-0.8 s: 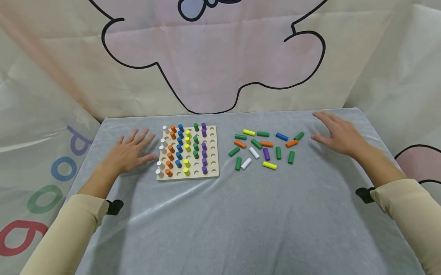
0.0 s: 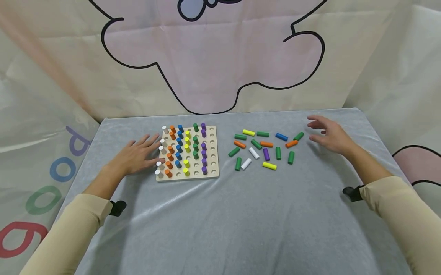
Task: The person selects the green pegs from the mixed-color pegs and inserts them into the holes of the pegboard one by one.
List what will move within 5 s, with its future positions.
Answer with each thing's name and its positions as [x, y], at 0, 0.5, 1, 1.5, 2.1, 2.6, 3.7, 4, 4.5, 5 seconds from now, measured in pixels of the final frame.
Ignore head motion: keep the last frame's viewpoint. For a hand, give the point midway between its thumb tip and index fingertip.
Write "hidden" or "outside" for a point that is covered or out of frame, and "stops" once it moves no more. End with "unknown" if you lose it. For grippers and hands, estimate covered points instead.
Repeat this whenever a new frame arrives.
green peg: [299, 137] [299, 137] [299, 136] [299, 138] [299, 137] [298, 136] [264, 131] [249, 140] [232, 151] [220, 160]
right hand: [313, 128] [308, 131] [306, 132] [306, 134] [307, 132] [305, 130] [269, 127] [253, 137] [233, 148] [220, 158]

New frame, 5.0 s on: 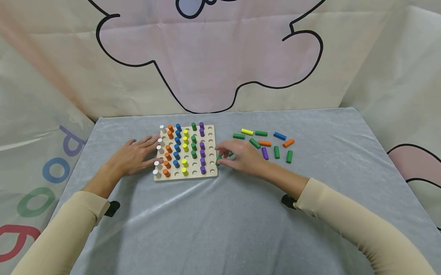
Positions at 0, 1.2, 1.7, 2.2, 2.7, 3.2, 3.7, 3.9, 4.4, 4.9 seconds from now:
green peg: [219, 160] [212, 167] stops
right hand: [219, 158] [209, 169] [224, 163] [258, 151] [286, 144] [292, 148] [292, 150] stops

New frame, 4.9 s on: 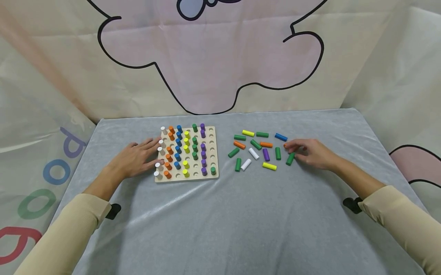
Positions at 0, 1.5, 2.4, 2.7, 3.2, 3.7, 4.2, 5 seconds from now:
green peg: [291, 159] [283, 153] [278, 150] [273, 147] [251, 145] [229, 150] [217, 156] [212, 161]
right hand: [294, 153] [290, 148] [278, 144] [272, 140] [250, 138] [226, 143] [214, 151] [210, 158]

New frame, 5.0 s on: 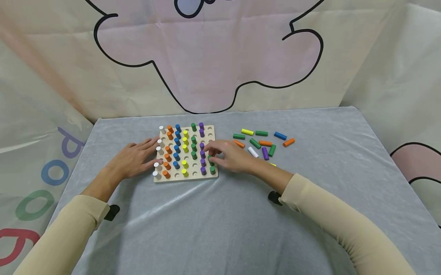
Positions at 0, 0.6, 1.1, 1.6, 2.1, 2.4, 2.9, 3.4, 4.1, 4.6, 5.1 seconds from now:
green peg: [272, 150] [272, 150] [272, 150] [272, 150] [272, 150] [272, 151] [273, 149] [273, 148] [272, 146] [268, 143] [259, 139]
right hand: [209, 157] [211, 159] [218, 155] [260, 140] [273, 144] [275, 146] [278, 146] [278, 146] [277, 143] [272, 139] [261, 136]

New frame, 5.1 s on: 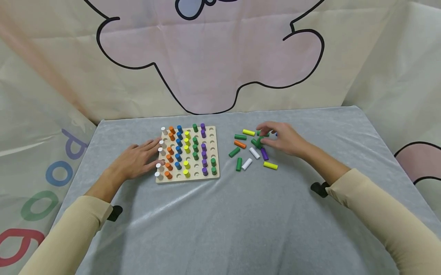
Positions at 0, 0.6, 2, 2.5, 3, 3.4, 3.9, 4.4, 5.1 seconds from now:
green peg: [260, 140] [237, 141] [214, 152] stops
right hand: [262, 137] [239, 136] [213, 150] [212, 152] [231, 147] [251, 143] [260, 144] stops

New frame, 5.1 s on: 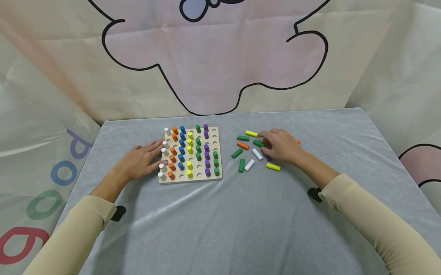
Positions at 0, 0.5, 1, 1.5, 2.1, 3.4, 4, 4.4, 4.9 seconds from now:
green peg: [258, 143] [258, 140] [252, 138] [233, 138] [219, 141] [215, 146] stops
right hand: [263, 144] [261, 138] [256, 133] [235, 132] [220, 136] [213, 144] [233, 134] [253, 130] [268, 131]

